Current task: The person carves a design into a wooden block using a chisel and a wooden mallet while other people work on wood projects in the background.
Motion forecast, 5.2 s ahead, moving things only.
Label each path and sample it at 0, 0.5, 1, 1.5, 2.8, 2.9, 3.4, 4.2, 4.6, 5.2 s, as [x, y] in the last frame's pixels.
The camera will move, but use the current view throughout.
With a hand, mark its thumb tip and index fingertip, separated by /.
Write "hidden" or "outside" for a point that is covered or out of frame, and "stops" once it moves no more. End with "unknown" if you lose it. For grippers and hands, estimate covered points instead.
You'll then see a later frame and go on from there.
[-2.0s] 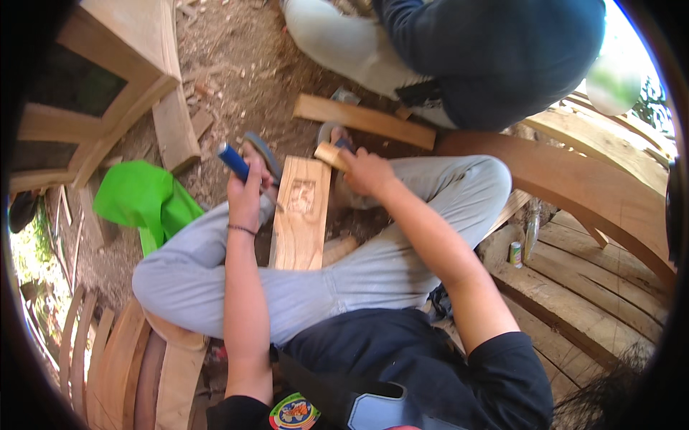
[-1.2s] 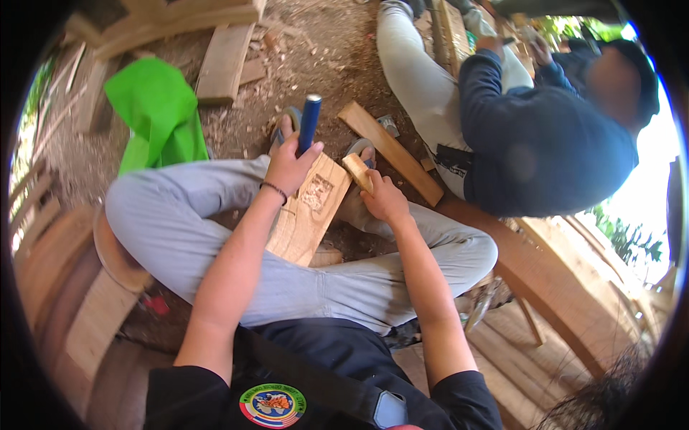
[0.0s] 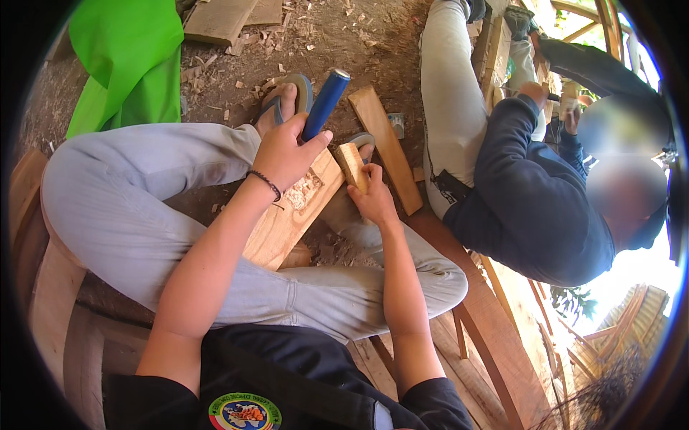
blue-handled chisel: [314, 124] [319, 128] [325, 128] [324, 129] [294, 114] [282, 112] [223, 95] [274, 95] [280, 103] [294, 147]
wooden mallet stick: [353, 169] [353, 169] [355, 170] [353, 169] [351, 164] [350, 163] stops
left hand: [327, 135]/[311, 138] [332, 137]/[318, 139] [336, 139]/[324, 141] [336, 140]/[322, 144] [311, 119]/[307, 117] [303, 107]/[296, 112] [246, 83]/[242, 95] [293, 96]/[283, 97] [299, 107]/[291, 105] [297, 163]/[288, 152]
right hand: [352, 188]/[367, 169] [351, 186]/[368, 169] [351, 187]/[368, 169] [351, 187]/[366, 169] [346, 181]/[361, 164] [346, 181]/[360, 164] [342, 180]/[354, 157] [338, 179]/[358, 152] [338, 180]/[355, 156] [337, 180]/[351, 162]

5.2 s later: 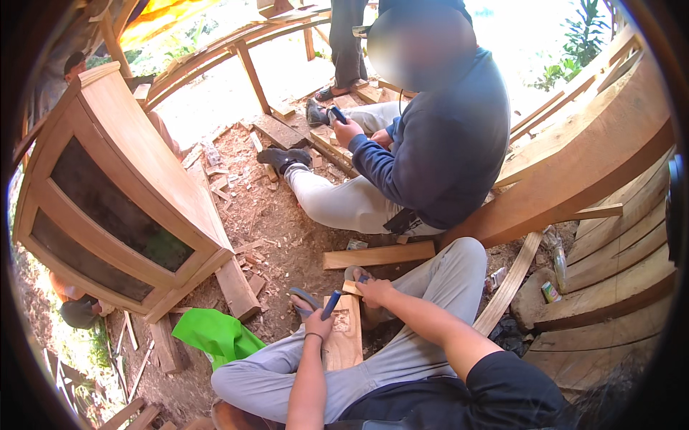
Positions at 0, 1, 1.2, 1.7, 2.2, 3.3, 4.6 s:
blue-handled chisel: [326, 313] [332, 313] [319, 308] [311, 303] [284, 299] [301, 285] [322, 286]
wooden mallet stick: [355, 289] [352, 278] [360, 266] [363, 271] [353, 279] [353, 294] [351, 257]
left hand: [335, 317]/[328, 318] [336, 318]/[330, 316] [329, 310]/[328, 311] [318, 297]/[318, 299] [286, 290]/[290, 290] [309, 280]/[301, 279] [330, 288]/[315, 286]
right hand: [364, 301]/[361, 286] [362, 293]/[360, 281] [365, 281]/[366, 268] [371, 284]/[370, 271] [367, 293]/[359, 279] [365, 298]/[359, 293] [350, 258]/[341, 246]

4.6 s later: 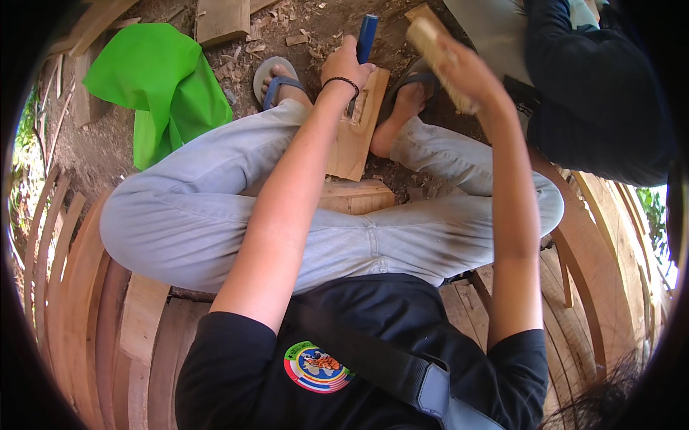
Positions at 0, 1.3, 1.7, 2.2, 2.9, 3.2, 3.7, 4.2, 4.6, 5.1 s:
blue-handled chisel: [363, 56] [337, 62] [345, 50] [357, 59] [375, 56] [377, 56] [373, 57] [371, 56] [361, 46] [362, 58]
wooden mallet stick: [441, 62] [408, 43] [419, 61] [415, 65] [434, 2] [405, 19] [440, 18] [436, 106] [420, 108] [421, 108]
left hand: [372, 66]/[353, 49] [348, 68]/[328, 62] [359, 52]/[337, 45] [366, 62]/[345, 48] [380, 67]/[366, 55] [380, 70]/[368, 58] [381, 70]/[367, 59] [383, 69]/[363, 59] [377, 59]/[359, 44] [371, 66]/[359, 56]
right hand: [441, 64]/[439, 38] [397, 24]/[393, 6] [415, 58]/[416, 31] [409, 60]/[405, 31] outside outside [433, 20]/[437, 2] [442, 122]/[439, 96] [433, 126]/[425, 100] [427, 122]/[423, 95]

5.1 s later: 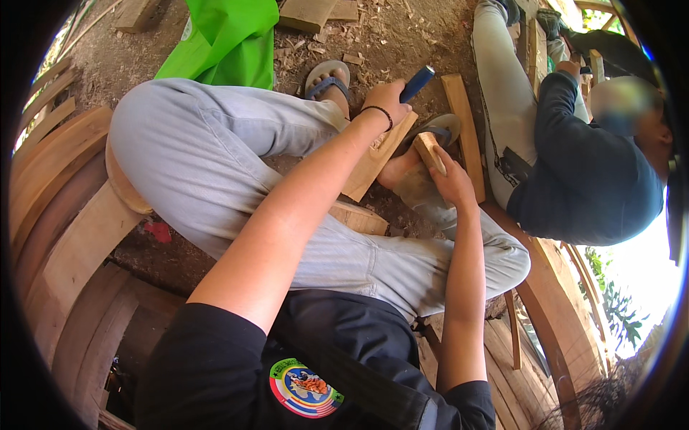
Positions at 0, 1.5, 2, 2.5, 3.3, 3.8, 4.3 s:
wooden mallet stick: [432, 156] [428, 153] [425, 153] [425, 152] [459, 59] [437, 72] [450, 73]
left hand: [409, 106]/[401, 94] [418, 99]/[401, 106] [404, 103]/[393, 93] [409, 106]/[396, 97] [402, 106]/[390, 99] stops
right hand: [433, 169]/[437, 147] [429, 168]/[435, 148] [425, 177]/[432, 148] [425, 168]/[432, 141] [449, 51]/[447, 32] [437, 65]/[432, 48] [453, 71]/[453, 48]

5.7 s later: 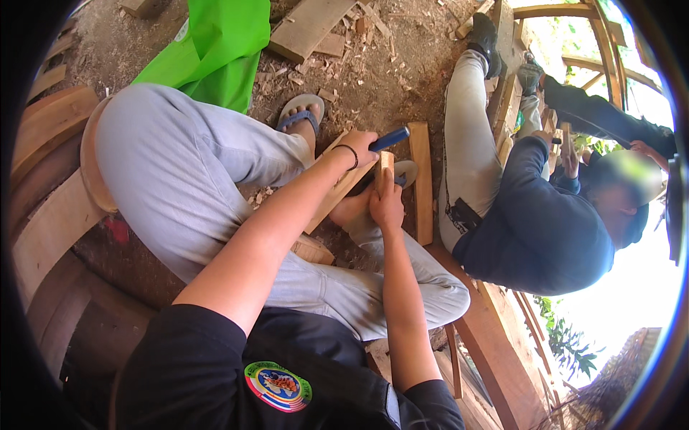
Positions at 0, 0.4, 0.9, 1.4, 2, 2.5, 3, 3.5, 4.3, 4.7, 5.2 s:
blue-handled chisel: [376, 145] [370, 137] [365, 133] [375, 142] [372, 137] [370, 139] stops
wooden mallet stick: [385, 174] [386, 173] [385, 173] [385, 173] [385, 171] [433, 113] [415, 119] [408, 120] [385, 140] stops
left hand: [378, 157]/[373, 145] [375, 149]/[367, 140] [370, 145]/[360, 135] [374, 153]/[368, 145] [374, 153]/[365, 144] [373, 152]/[365, 142] [367, 153]/[359, 141] [368, 152]/[361, 142] [369, 153]/[362, 144] [371, 153]/[367, 137] [369, 154]/[362, 138]
right hand: [375, 193]/[389, 170] [375, 190]/[389, 169] [374, 192]/[389, 169] [374, 193]/[388, 169] [377, 191]/[391, 168] [424, 116]/[433, 98] [405, 124]/[401, 100] [404, 119]/[403, 99] [384, 136]/[394, 118] [386, 137]/[393, 130] [390, 132]/[393, 129]

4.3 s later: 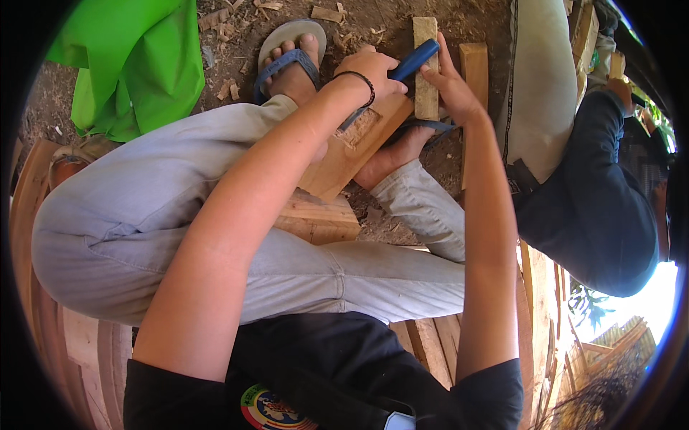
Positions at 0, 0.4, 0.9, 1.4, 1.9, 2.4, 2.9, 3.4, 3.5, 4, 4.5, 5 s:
blue-handled chisel: [399, 72] [404, 72] [402, 74] [395, 74] [398, 79] [345, 93] [329, 123] [328, 129] [335, 134] [351, 122] [352, 123] [342, 125]
wooden mallet stick: [426, 68] [429, 71] [434, 66] [449, 45] [402, 71] [403, 119] [401, 116] [397, 110] [398, 110] [393, 105] [394, 107] [399, 120]
left hand: [403, 91]/[393, 75] [406, 93]/[400, 64] [404, 93]/[393, 66] [400, 94]/[387, 68] [397, 101]/[389, 75] [357, 116]/[346, 102] [349, 139]/[336, 126] [355, 143]/[343, 132] [361, 147]/[347, 134] [373, 144]/[358, 121] [365, 136]/[349, 115] [361, 141]/[345, 119]
right hand: [425, 65]/[439, 35] [428, 66]/[437, 51] [433, 58]/[437, 49] [446, 33]/[443, 14] [413, 88]/[424, 63] [401, 139]/[422, 111] [399, 139]/[419, 110] [395, 137]/[416, 108] [396, 136]/[417, 108] [388, 133]/[413, 105] [385, 131]/[408, 104] [395, 152]/[418, 111]

